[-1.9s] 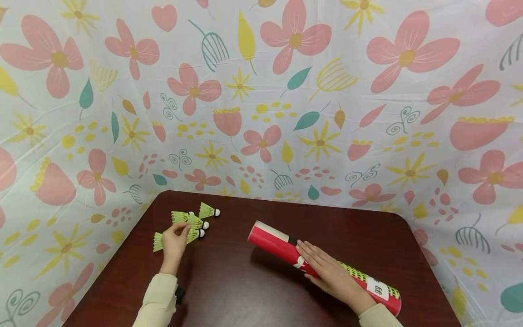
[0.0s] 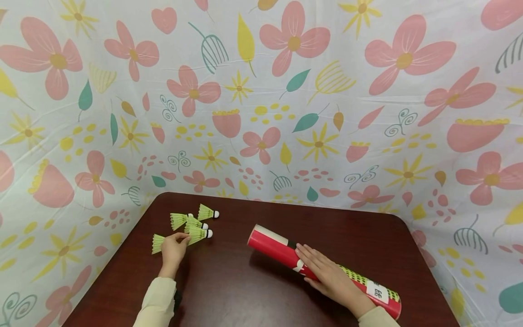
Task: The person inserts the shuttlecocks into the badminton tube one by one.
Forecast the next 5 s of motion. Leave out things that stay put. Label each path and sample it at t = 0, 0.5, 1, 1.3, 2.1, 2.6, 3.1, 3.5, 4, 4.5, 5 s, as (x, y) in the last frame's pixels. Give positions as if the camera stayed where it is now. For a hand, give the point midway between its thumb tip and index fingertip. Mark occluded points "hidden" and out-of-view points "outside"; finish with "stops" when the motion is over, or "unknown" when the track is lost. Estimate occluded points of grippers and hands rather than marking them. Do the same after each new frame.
yellow shuttlecock: (199, 234) (215, 226) (232, 227) (240, 228) (245, 231) (246, 231) (248, 232) hidden hidden hidden hidden
left hand: (198, 237) (214, 228) (230, 229) (239, 230) (249, 236) (249, 236) (254, 237) (255, 238) (248, 235) (209, 220) (168, 227)

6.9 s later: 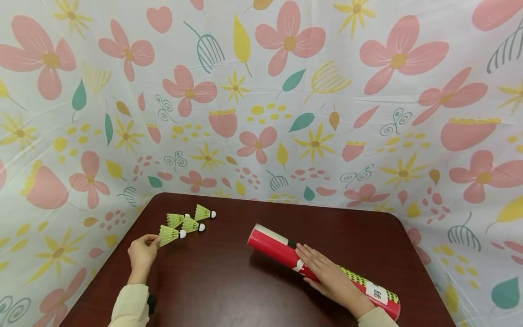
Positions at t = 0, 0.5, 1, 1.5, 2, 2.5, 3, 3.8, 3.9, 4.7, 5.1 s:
yellow shuttlecock: (171, 234) (196, 225) (223, 225) (239, 228) (242, 231) (245, 232) hidden hidden hidden hidden hidden
left hand: (167, 239) (193, 229) (221, 228) (241, 231) (246, 234) (251, 235) (252, 236) (191, 219) (190, 220) (191, 229) (193, 230)

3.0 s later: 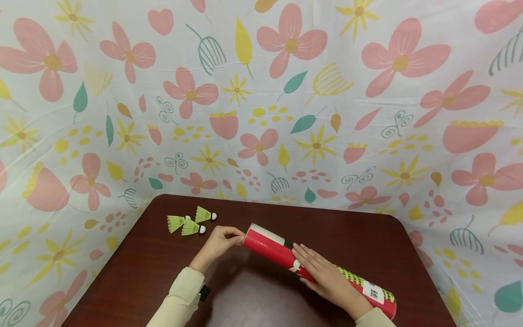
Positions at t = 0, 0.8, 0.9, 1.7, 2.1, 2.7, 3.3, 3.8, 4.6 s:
yellow shuttlecock: (192, 227) (192, 227) (192, 227) (193, 229) (194, 230) (214, 222) (234, 226) (242, 229) (244, 231)
left hand: (253, 238) (192, 221) (190, 222) (192, 231) (194, 232) (212, 226) (232, 228) (246, 233) (252, 236)

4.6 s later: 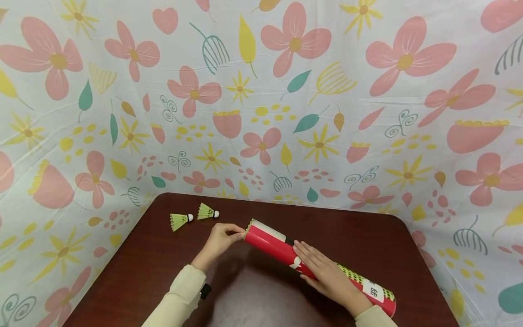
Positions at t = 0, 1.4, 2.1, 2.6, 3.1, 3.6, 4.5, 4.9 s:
yellow shuttlecock: (207, 212) (207, 212) (208, 214) (211, 218) (215, 221) (222, 219) (238, 222) (242, 224)
left hand: (254, 234) (215, 217) (207, 216) (209, 221) (214, 223) (220, 221) (238, 225) (244, 228)

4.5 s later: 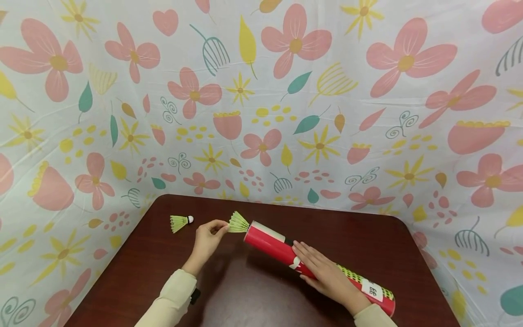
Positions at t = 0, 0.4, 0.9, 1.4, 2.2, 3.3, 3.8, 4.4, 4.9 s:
yellow shuttlecock: (239, 223) (242, 226) (243, 230) (245, 232) hidden hidden hidden hidden hidden
yellow shuttlecock: (181, 222) (181, 222) (181, 222) (181, 222) (181, 222) (181, 222) (181, 222) (182, 222) (195, 218)
left hand: (238, 226) (245, 229) (247, 233) (251, 236) (249, 239) (185, 219) (180, 224) (184, 227) (194, 224)

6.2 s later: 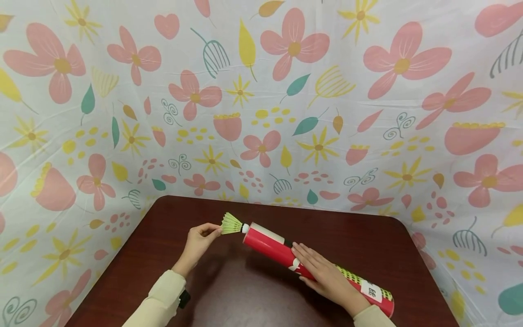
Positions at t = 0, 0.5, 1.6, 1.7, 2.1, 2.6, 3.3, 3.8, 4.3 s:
yellow shuttlecock: (233, 224) (237, 231) (241, 233) (241, 233) (242, 233) hidden hidden hidden hidden
red badminton tube: (319, 271) (315, 270) (315, 270) (314, 270) (314, 270) (315, 271) (316, 265) (319, 255) (319, 256)
left hand: (231, 229) (238, 237) (246, 238) (246, 238) (248, 239) (250, 240) (237, 234) (234, 233) (232, 235)
right hand: (304, 265) (300, 267) (301, 267) (300, 266) (299, 267) (299, 267) (300, 259) (306, 248) (305, 247)

